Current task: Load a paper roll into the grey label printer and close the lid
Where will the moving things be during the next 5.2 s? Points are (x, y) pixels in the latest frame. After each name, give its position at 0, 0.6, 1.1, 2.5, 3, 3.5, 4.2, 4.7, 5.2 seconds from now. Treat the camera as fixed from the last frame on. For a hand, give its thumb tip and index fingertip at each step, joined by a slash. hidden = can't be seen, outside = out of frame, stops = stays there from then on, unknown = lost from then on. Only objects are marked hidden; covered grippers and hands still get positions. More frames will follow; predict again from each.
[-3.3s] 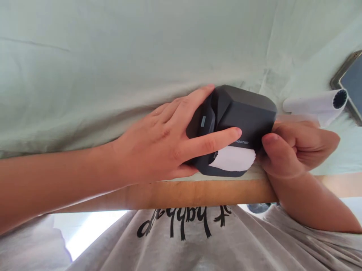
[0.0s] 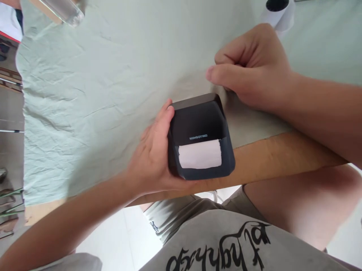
white paper roll with narrow core: hidden hidden hidden (205, 126) hidden hidden (335, 17) stops
white paper roll with wide black core: (277, 15) (277, 15) (277, 15) (277, 15) (277, 15) (277, 15) (274, 46) (272, 55) (234, 97)
left hand: (203, 177)/(175, 105) (204, 178)/(175, 108) (194, 167)/(182, 124) (200, 175)/(175, 114) (200, 174)/(178, 117) (195, 172)/(175, 116) (198, 176)/(177, 114) (199, 174)/(178, 115) (198, 178)/(178, 116)
right hand: (208, 77)/(253, 75) (205, 85)/(247, 81) (192, 89)/(229, 88) (211, 123)/(205, 117) unknown

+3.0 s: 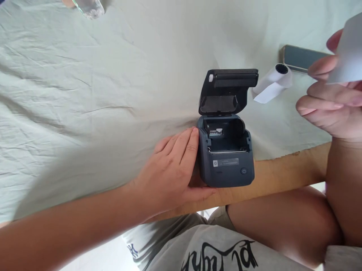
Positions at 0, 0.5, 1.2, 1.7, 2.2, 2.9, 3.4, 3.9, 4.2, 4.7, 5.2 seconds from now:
grey label printer: (226, 148) (226, 148) (226, 147) (225, 147) (226, 149) (228, 151) (222, 150) (227, 147) (226, 147) (226, 148) (221, 139)
white paper roll with wide black core: (271, 83) (271, 83) (275, 91) (274, 97) (268, 123) (230, 139) (227, 147) hidden hidden hidden hidden
left hand: (218, 185)/(204, 130) (217, 184)/(200, 128) (216, 187)/(204, 127) (215, 185)/(202, 128) (217, 189)/(203, 129) (220, 188)/(213, 126) (201, 180)/(224, 168) unknown

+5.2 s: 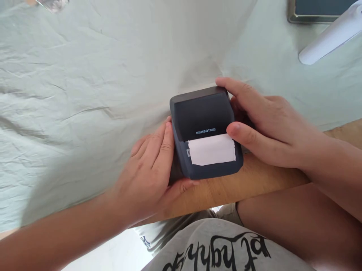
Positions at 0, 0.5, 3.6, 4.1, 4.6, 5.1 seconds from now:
white paper roll with narrow core: (333, 38) (333, 38) (333, 38) (341, 36) (294, 65) (196, 126)
left hand: (200, 183)/(181, 117) (196, 176)/(181, 117) (198, 176)/(181, 121) (198, 173)/(181, 121) (195, 172)/(180, 121) (196, 176)/(184, 120)
right hand: (229, 127)/(206, 87) (217, 144)/(199, 84) unknown

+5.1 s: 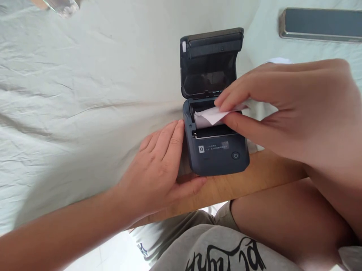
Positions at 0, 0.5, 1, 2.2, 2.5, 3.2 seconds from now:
left hand: (201, 173)/(192, 119) (193, 167)/(211, 150) (191, 169)/(204, 159) (192, 167)/(200, 129) (198, 166)/(190, 116) (193, 167)/(190, 120)
right hand: (226, 107)/(223, 121) (241, 98)/(230, 92) (286, 56)/(268, 95) (213, 119)/(263, 140) (216, 111)/(251, 133) (212, 134)/(230, 130)

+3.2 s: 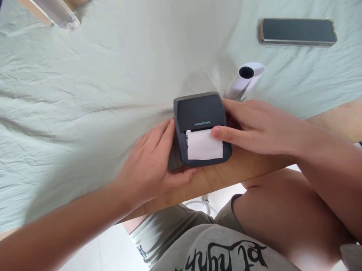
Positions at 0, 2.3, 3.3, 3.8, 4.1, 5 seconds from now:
white paper roll with wide black core: (242, 81) (242, 81) (203, 112) (196, 113) (199, 125) hidden
left hand: (186, 162)/(181, 119) (190, 164)/(181, 119) (191, 166)/(180, 116) (190, 165)/(179, 113) (183, 164)/(197, 139) (184, 165)/(192, 131)
right hand: (199, 130)/(218, 127) (255, 75)/(264, 43) (207, 102)/(183, 106) (205, 106)/(197, 119) (209, 127)/(204, 132) (203, 123)/(198, 103)

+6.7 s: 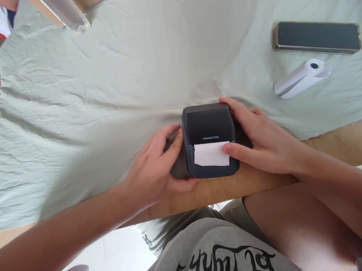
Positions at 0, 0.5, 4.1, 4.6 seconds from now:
left hand: (192, 171)/(192, 131) (192, 172)/(190, 129) (196, 172)/(184, 131) (197, 173)/(183, 130)
right hand: (220, 148)/(212, 101) (224, 132)/(228, 112) unknown

